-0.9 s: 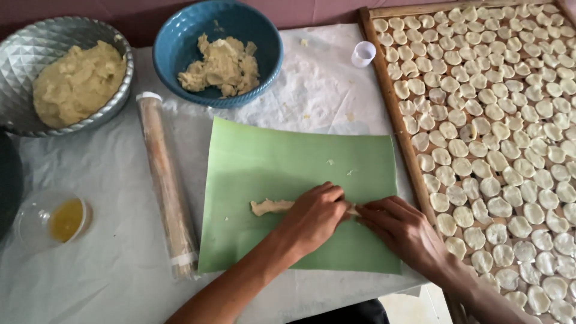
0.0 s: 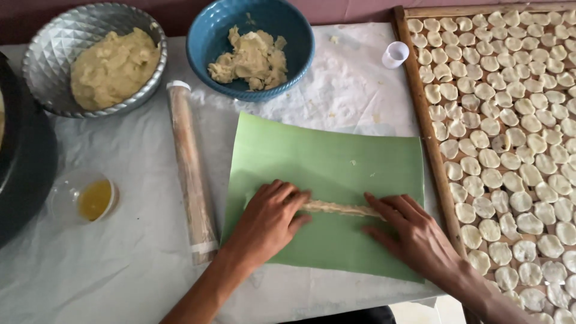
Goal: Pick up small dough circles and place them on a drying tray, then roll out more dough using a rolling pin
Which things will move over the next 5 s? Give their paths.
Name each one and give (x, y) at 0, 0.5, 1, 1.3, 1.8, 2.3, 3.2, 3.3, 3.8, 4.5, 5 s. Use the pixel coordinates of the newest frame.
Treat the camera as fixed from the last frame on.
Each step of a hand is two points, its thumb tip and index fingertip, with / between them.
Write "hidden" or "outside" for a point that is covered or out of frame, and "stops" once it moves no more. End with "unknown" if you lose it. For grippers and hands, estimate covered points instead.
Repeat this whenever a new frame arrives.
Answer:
small clear cup of oil: (84, 198) (84, 198) (84, 198) (84, 198) (84, 198) (84, 198) (32, 194) (35, 192) (103, 197) (124, 190) (124, 190)
left hand: (308, 218)/(309, 195) (290, 216)/(292, 186) (276, 215)/(280, 189) (266, 201)/(267, 197) (244, 213)/(233, 183) (246, 265)/(230, 240) (107, 299)/(115, 320) (105, 301)/(113, 322) (135, 302)/(140, 323) (141, 290)/(153, 310) (193, 268)/(180, 248)
right hand: (368, 228)/(367, 200) (346, 223)/(344, 198) (302, 215)/(296, 200) (282, 203)/(277, 197) (301, 191)/(299, 166) (324, 181)/(321, 163) (52, 202)/(17, 192) (46, 199)/(26, 196) (97, 203)/(82, 199) (93, 204)/(91, 193) (226, 210)/(227, 204)

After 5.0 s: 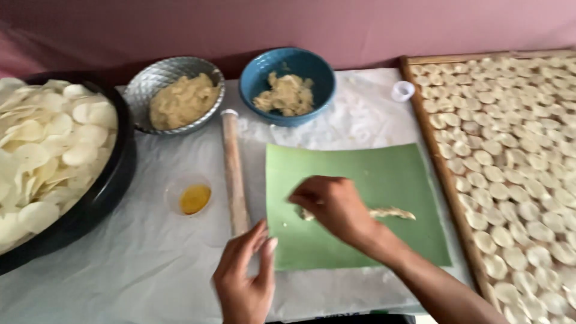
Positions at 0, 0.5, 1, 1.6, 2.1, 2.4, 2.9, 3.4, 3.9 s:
plastic-wrapped wooden rolling pin: (236, 182) (236, 182) (236, 182) (234, 195) (221, 185) (337, 205) (351, 224) (349, 221) (352, 238)
left hand: (270, 248)/(263, 229) (366, 248)/(361, 216) (395, 255)/(375, 211) (285, 231)/(258, 206) (266, 259)/(233, 239) (298, 246)/(284, 235) (343, 235)/(311, 218) (319, 200)/(303, 196) (317, 211)/(311, 188)
right hand: (296, 201)/(296, 198) (365, 252)/(361, 219) (389, 255)/(386, 216) (409, 240)/(401, 213) (418, 236)/(419, 202) (436, 237)/(426, 211) (413, 193)/(421, 201) (405, 193)/(414, 203) (405, 203)/(394, 182)

